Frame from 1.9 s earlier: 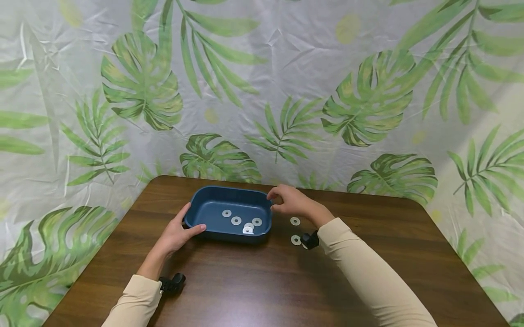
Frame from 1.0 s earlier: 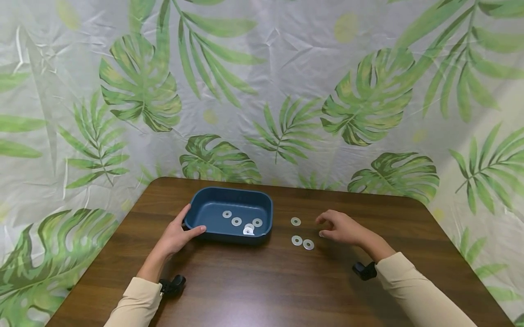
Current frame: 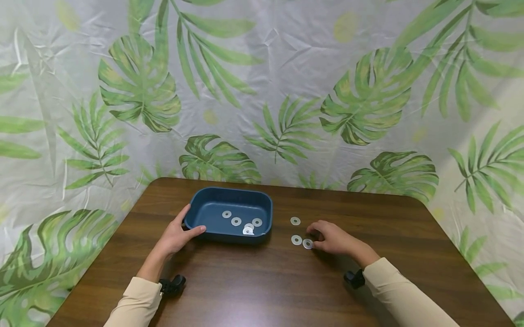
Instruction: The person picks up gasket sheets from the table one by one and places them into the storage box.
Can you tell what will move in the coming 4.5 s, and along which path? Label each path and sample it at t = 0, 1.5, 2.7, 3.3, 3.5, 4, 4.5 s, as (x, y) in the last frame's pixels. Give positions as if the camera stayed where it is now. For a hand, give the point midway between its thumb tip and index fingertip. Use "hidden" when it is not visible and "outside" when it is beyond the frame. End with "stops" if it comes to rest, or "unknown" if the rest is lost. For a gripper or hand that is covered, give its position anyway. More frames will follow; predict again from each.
silver ring gasket: (308, 243) (306, 242) (307, 241) (307, 242) (307, 243) (307, 237) (301, 215)
right hand: (312, 238) (311, 241) (309, 240) (309, 243) (309, 243) (309, 237) (303, 216)

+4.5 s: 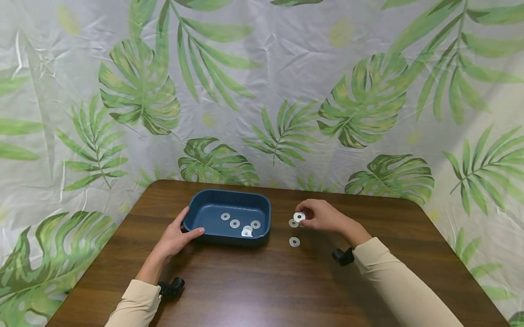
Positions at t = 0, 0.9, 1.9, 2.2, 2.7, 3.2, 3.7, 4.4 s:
silver ring gasket: (300, 217) (275, 201) (255, 198) (252, 201) (252, 202) (254, 217) (257, 232) (257, 232)
right hand: (301, 218) (277, 201) (257, 199) (254, 202) (254, 202) (253, 197) (267, 200) (297, 209)

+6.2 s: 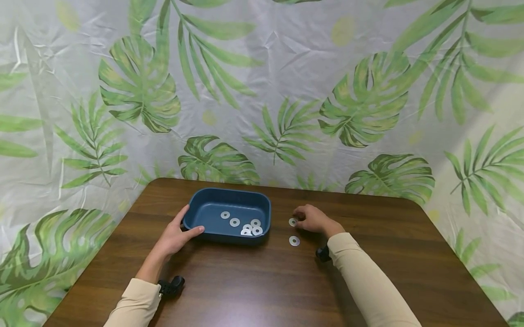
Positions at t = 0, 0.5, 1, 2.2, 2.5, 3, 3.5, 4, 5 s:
silver ring gasket: (293, 222) (293, 222) (295, 220) (297, 219) (297, 216) (292, 203) (281, 189) (260, 183) (247, 200)
right hand: (297, 219) (297, 221) (298, 221) (299, 219) (299, 215) (294, 203) (283, 191) (262, 186) (248, 199)

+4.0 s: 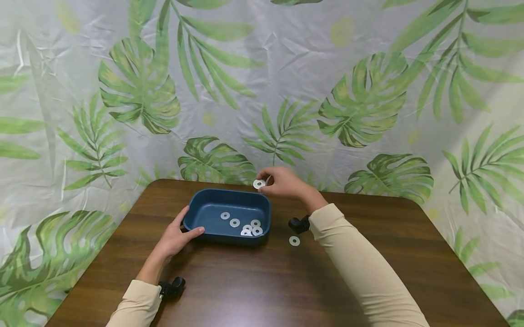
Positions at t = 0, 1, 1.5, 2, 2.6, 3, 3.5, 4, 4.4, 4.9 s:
silver ring gasket: (260, 183) (247, 200) (248, 200) (249, 211) (251, 225) stops
right hand: (262, 186) (248, 200) (250, 200) (249, 199) (270, 212) (299, 227) (303, 233) (298, 236) stops

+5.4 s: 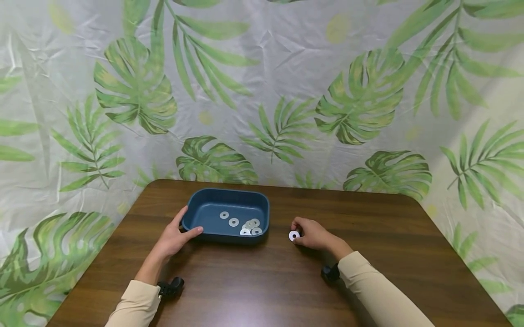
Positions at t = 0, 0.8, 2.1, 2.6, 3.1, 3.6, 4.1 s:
silver ring gasket: (294, 235) (294, 233) (292, 217) (286, 196) (274, 188) (249, 191) (233, 197)
right hand: (297, 234) (297, 234) (293, 218) (287, 197) (274, 191) (251, 192) (235, 197)

